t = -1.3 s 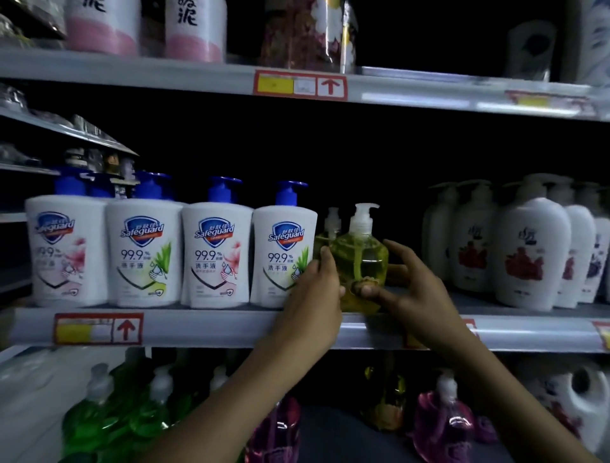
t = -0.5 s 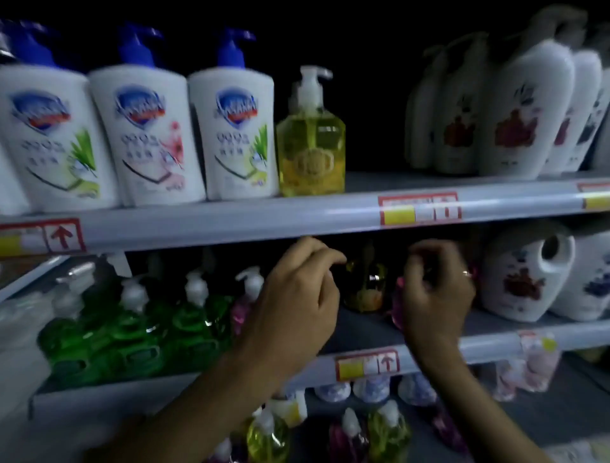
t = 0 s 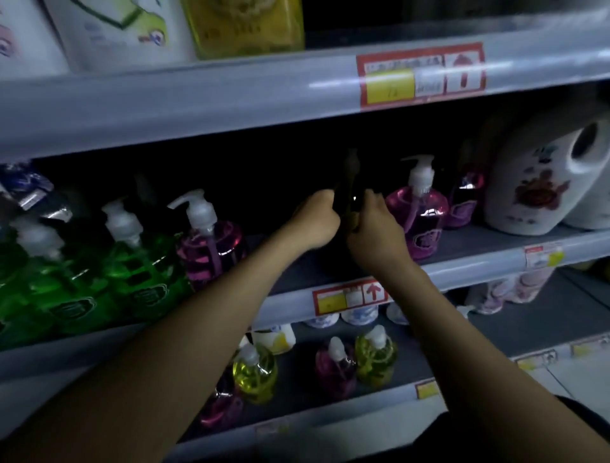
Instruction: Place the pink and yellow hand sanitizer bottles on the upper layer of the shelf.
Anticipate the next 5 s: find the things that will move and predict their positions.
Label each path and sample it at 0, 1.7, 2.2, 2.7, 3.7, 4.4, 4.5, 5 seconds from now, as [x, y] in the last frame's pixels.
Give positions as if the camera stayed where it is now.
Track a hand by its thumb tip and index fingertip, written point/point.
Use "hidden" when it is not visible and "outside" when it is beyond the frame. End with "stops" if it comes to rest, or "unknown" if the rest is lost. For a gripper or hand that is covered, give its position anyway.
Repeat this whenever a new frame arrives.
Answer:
yellow hand sanitizer pump bottle: [351, 208] outside [375, 29] [343, 37] outside stops
yellow hand sanitizer pump bottle: [254, 372] [254, 372] [254, 372] [254, 372] [254, 372] [254, 372] [254, 372] [248, 394]
left hand: [332, 210]/[344, 215] outside outside outside [444, 284]/[446, 282] [230, 428]/[235, 424] [235, 430]/[241, 405] [247, 429]/[244, 380]
right hand: [346, 222]/[357, 201] outside outside outside [471, 228]/[463, 232] [268, 366]/[267, 336] [251, 369]/[248, 336] [245, 387]/[240, 364]

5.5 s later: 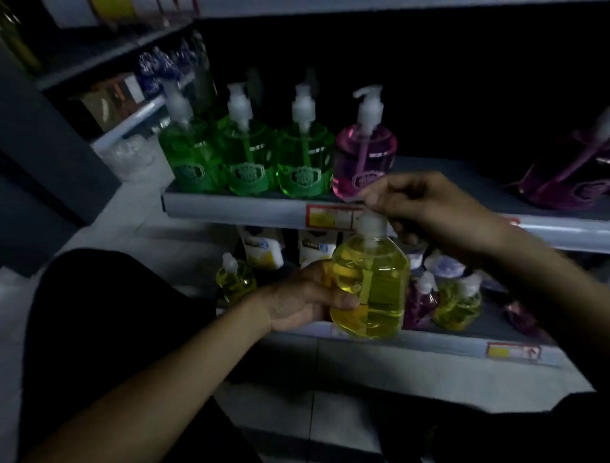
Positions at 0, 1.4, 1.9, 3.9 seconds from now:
yellow hand sanitizer pump bottle: [370, 284] outside outside hidden
yellow hand sanitizer pump bottle: [235, 281] hidden hidden [254, 288]
left hand: [366, 308]/[385, 282] outside outside [242, 295]/[231, 275]
right hand: [366, 201]/[357, 205] outside outside [247, 288]/[254, 265]

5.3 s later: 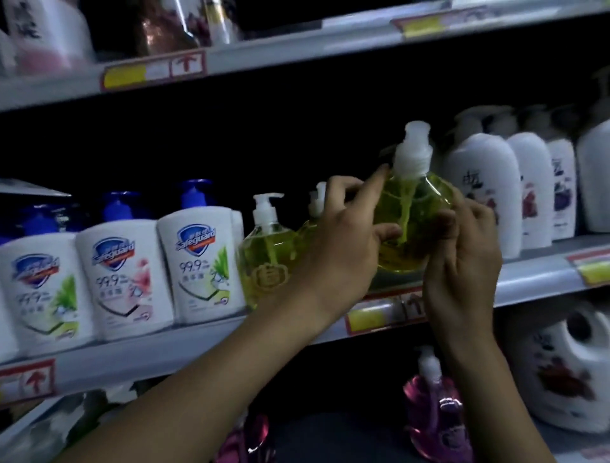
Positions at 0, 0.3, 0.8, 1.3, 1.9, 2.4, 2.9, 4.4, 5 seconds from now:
yellow hand sanitizer pump bottle: [412, 218] [414, 233] [394, 241] [377, 247] hidden hidden hidden [363, 217] [363, 217]
yellow hand sanitizer pump bottle: hidden hidden hidden hidden outside outside outside [400, 276] [410, 231]
left hand: [376, 223]/[384, 162] [391, 234]/[389, 188] [337, 246]/[340, 202] [324, 261]/[333, 221] outside outside outside [377, 321]/[355, 236] [400, 245]/[369, 198]
right hand: [451, 205]/[437, 182] [430, 214]/[428, 196] [392, 257]/[400, 205] [383, 254]/[392, 222] outside outside outside unknown

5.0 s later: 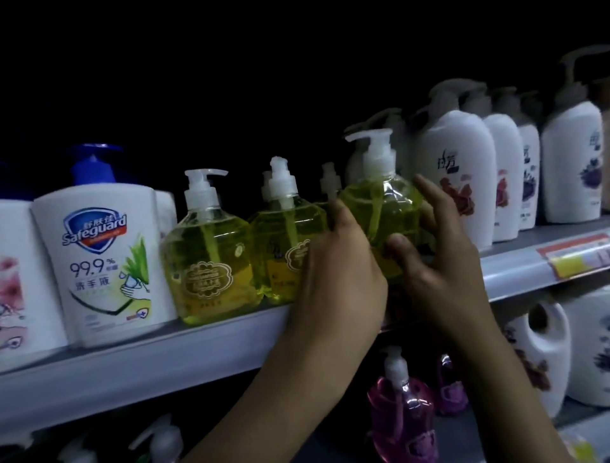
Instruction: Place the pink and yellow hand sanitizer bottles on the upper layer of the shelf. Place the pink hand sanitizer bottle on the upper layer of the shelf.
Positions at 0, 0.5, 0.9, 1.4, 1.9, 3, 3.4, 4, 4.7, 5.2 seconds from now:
yellow hand sanitizer pump bottle: [381, 220] [366, 225] [372, 245] stops
pink hand sanitizer pump bottle: outside outside outside outside outside [198, 430] stops
left hand: [373, 237]/[337, 179] [355, 262]/[349, 206] [290, 384]/[309, 326] outside outside outside unknown
right hand: [384, 236]/[408, 173] [384, 238]/[396, 184] [382, 306]/[368, 246] outside outside/[186, 443] outside unknown

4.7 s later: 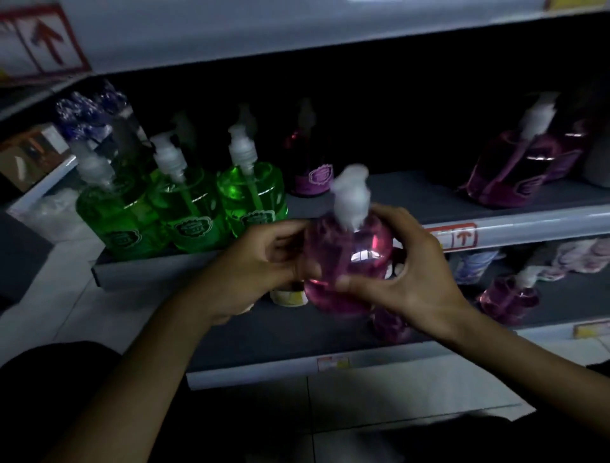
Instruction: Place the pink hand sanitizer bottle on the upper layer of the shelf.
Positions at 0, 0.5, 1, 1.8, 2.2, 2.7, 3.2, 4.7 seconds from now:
pink hand sanitizer pump bottle: [347, 260] [353, 195] [343, 182] [306, 196] stops
pink hand sanitizer pump bottle: [513, 167] [513, 167] [513, 167] [513, 167] [505, 172] [406, 148] [354, 161] [348, 159]
pink hand sanitizer pump bottle: [389, 325] [389, 325] [389, 325] [389, 325] [389, 325] [389, 325] [389, 325] [400, 314]
left hand: [328, 278]/[336, 234] [327, 192]/[337, 182] [265, 183]/[256, 156] [387, 195]/[392, 172] [507, 193]/[498, 177] [396, 174]/[385, 145] [365, 202]/[364, 167] [381, 342]/[389, 319]
right hand: [332, 286]/[348, 211] [370, 200]/[369, 148] [327, 206]/[351, 145] [501, 165]/[496, 149] [517, 202]/[511, 174] [409, 177]/[432, 152] [357, 181]/[363, 163] [391, 314]/[412, 305]

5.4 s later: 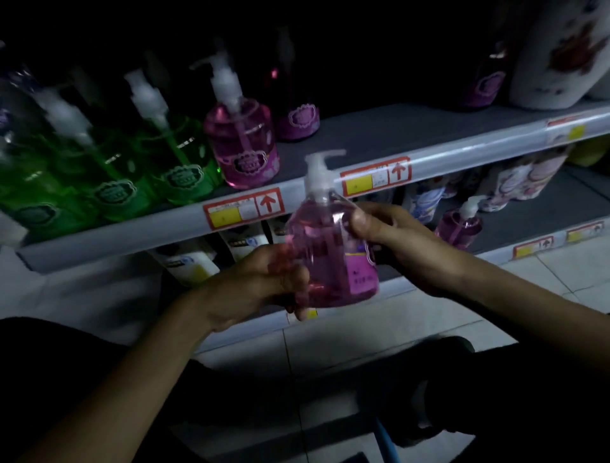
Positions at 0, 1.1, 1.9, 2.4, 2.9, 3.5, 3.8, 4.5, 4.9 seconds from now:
pink hand sanitizer pump bottle: [331, 250] [303, 125] stops
pink hand sanitizer pump bottle: [458, 227] [458, 227] [458, 227] [435, 235] [389, 251] [403, 227] [398, 141] [356, 91] [345, 82]
left hand: [312, 285]/[310, 260] [260, 155]/[251, 104] [402, 259]/[409, 253] [427, 252]/[422, 223] [397, 273]/[381, 248] [388, 218]/[378, 233] [395, 156]/[387, 132] [373, 132]/[348, 94] [364, 147]/[346, 105]
right hand: [342, 225]/[328, 228] [275, 148]/[317, 95] [472, 260]/[470, 262] [457, 232]/[464, 220] [412, 262]/[401, 240] [419, 201]/[432, 217] [420, 162]/[404, 117] [372, 109]/[367, 81] [341, 110]/[352, 95]

